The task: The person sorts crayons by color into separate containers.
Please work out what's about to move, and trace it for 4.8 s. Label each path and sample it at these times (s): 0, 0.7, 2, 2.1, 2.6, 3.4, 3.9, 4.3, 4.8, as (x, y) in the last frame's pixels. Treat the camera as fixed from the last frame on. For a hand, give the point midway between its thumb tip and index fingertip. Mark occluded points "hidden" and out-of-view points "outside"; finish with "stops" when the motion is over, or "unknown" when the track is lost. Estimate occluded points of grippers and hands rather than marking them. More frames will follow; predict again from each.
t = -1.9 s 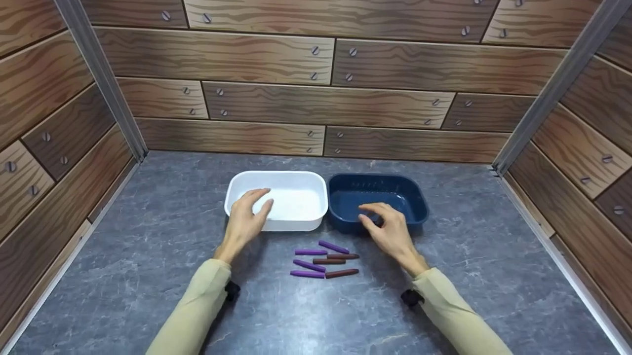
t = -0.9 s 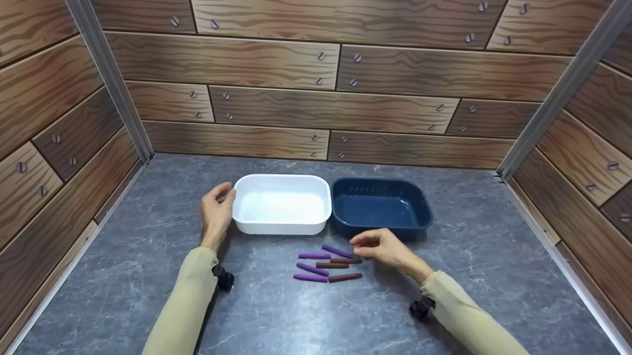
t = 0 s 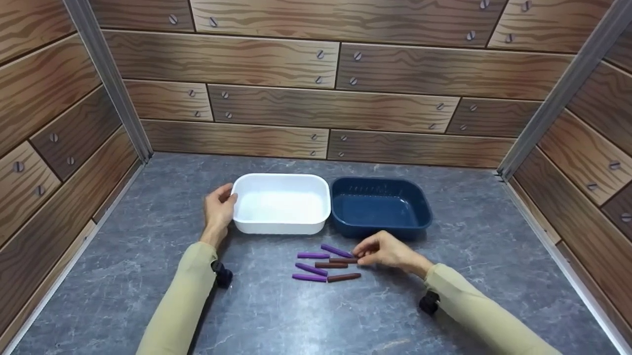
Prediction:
brown crayon: (344, 260) (344, 260) (300, 222) (297, 219) (284, 204) (280, 189) (278, 195) (279, 197) (281, 200)
right hand: (363, 262) (363, 263) (324, 228) (320, 225) (307, 210) (301, 197) (299, 203) (301, 203) (302, 208)

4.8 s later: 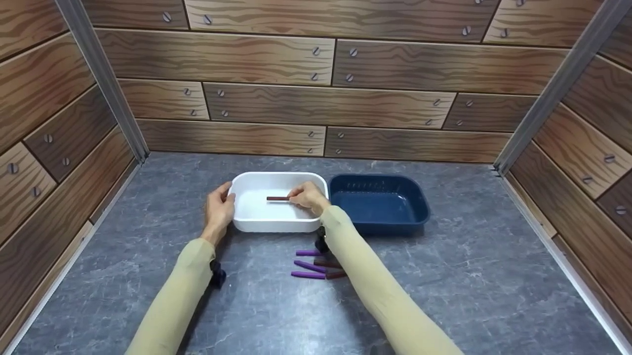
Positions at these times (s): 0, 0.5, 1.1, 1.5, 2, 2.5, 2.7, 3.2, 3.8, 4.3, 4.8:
right hand: (300, 205) (298, 198) (299, 193) (314, 201) (337, 217) (348, 244) (354, 255) (360, 269) (361, 272) stops

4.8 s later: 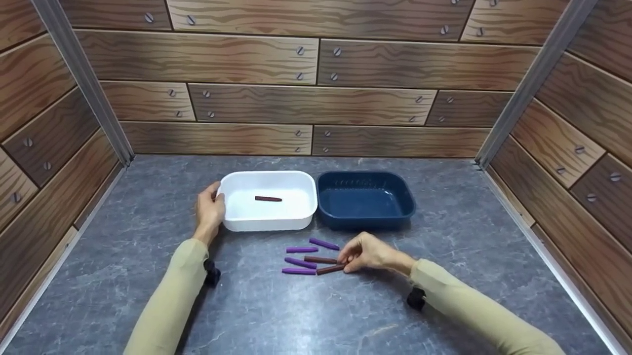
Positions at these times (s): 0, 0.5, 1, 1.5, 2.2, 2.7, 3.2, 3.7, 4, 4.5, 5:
brown crayon: (332, 268) (331, 268) (328, 255) (316, 246) (300, 228) (283, 204) (272, 194) (263, 189) (261, 192) (262, 195) (266, 204)
right hand: (350, 269) (349, 265) (348, 257) (337, 247) (321, 230) (305, 208) (294, 200) (284, 194) stops

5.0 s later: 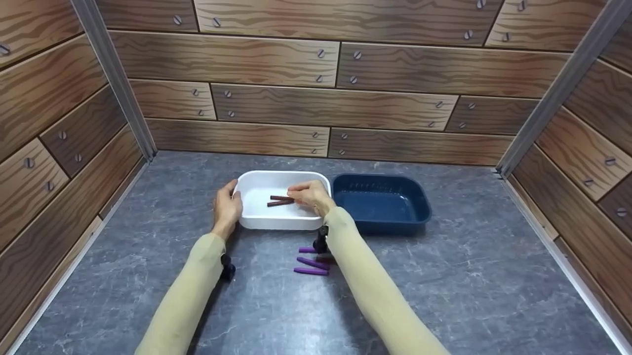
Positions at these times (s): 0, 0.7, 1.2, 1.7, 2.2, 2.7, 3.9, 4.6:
right hand: (298, 197) (300, 191) (307, 198) (319, 207) (334, 217) (347, 231) (353, 264) (352, 264)

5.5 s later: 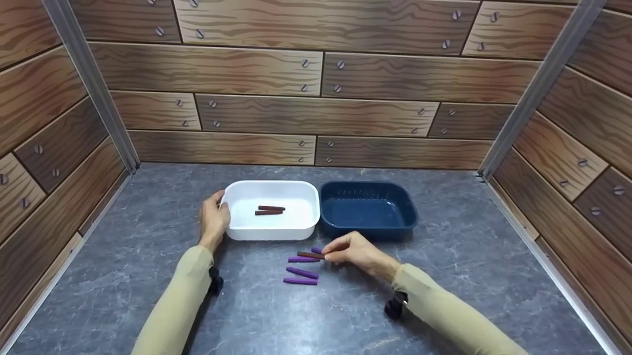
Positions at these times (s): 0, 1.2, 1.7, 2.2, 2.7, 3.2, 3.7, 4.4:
brown crayon: (311, 255) (291, 214) (273, 204) (265, 203) (263, 209) (268, 216) (283, 224) (283, 224)
right hand: (333, 258) (309, 219) (296, 209) (288, 207) (286, 209) (288, 206) (288, 201) (298, 198)

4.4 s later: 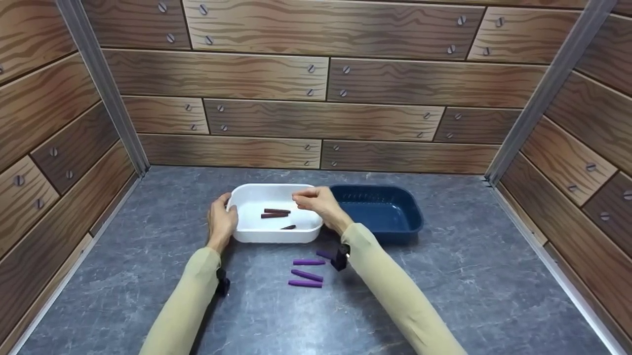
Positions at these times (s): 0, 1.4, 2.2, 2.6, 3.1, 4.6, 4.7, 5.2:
purple crayon: (325, 255) (325, 255) (325, 255) (325, 255) (332, 254) (347, 242) (349, 238) (362, 228)
left hand: (242, 204) (301, 208) (329, 235) (333, 247) (331, 253) (344, 248) (347, 244) (359, 234)
right hand: (303, 201) (379, 199) (420, 200) stops

